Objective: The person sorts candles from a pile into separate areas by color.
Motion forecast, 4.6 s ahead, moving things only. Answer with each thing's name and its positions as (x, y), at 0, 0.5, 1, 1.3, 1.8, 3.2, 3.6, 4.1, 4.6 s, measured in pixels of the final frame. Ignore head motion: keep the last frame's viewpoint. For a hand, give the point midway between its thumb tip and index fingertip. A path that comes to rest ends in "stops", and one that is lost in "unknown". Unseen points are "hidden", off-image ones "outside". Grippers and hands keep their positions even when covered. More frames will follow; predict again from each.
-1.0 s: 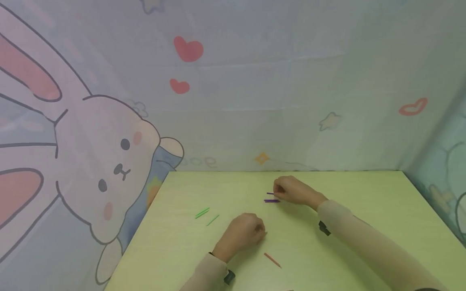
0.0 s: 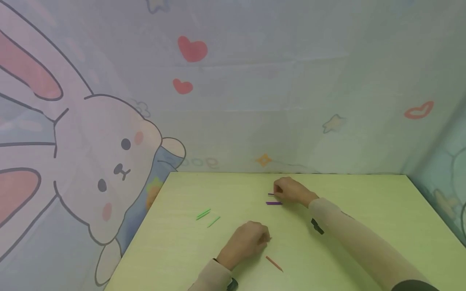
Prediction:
purple candle: (274, 194) (274, 197) (273, 202) (273, 204) stops
right hand: (272, 192) (272, 194) (269, 201) (268, 202) (269, 204) (283, 212) (285, 236) (279, 286) outside

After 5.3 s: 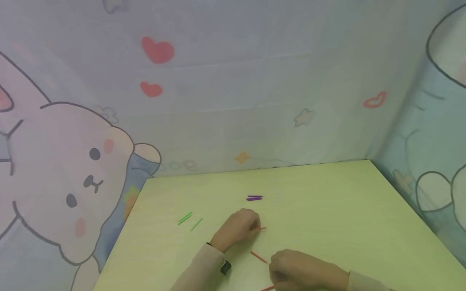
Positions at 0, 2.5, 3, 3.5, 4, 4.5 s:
red candle: (260, 229) (317, 215) stops
red candle: (271, 288) hidden hidden hidden (273, 276) (280, 256)
left hand: (255, 223) (311, 209) (308, 208) (300, 206) (287, 199) (275, 200)

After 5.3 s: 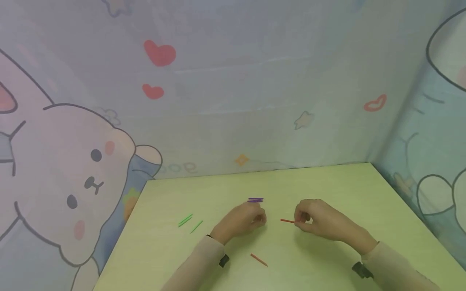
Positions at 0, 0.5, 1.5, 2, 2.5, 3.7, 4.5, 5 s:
red candle: (289, 221) (298, 203) (320, 207) (319, 210) (318, 211) (317, 211) (318, 212) (322, 214)
red candle: (259, 259) (259, 259) (261, 260) (262, 259) (261, 260) (261, 259) (268, 251) (278, 236)
left hand: (258, 217) (258, 235) (256, 253) (258, 254) (257, 254) (259, 253) (265, 246) (274, 231)
right hand: (292, 219) (300, 204) (320, 211) stops

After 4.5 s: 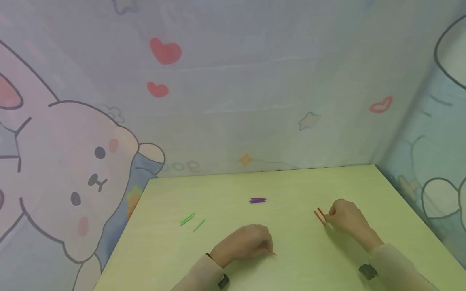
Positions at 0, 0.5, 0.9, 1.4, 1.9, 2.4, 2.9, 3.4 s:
red candle: (270, 251) (280, 237) (289, 226) (297, 222) (315, 220) (316, 223) (319, 222) hidden
left hand: (267, 247) (276, 232) (283, 222) (291, 217) (309, 214) (311, 217) (314, 216) unknown

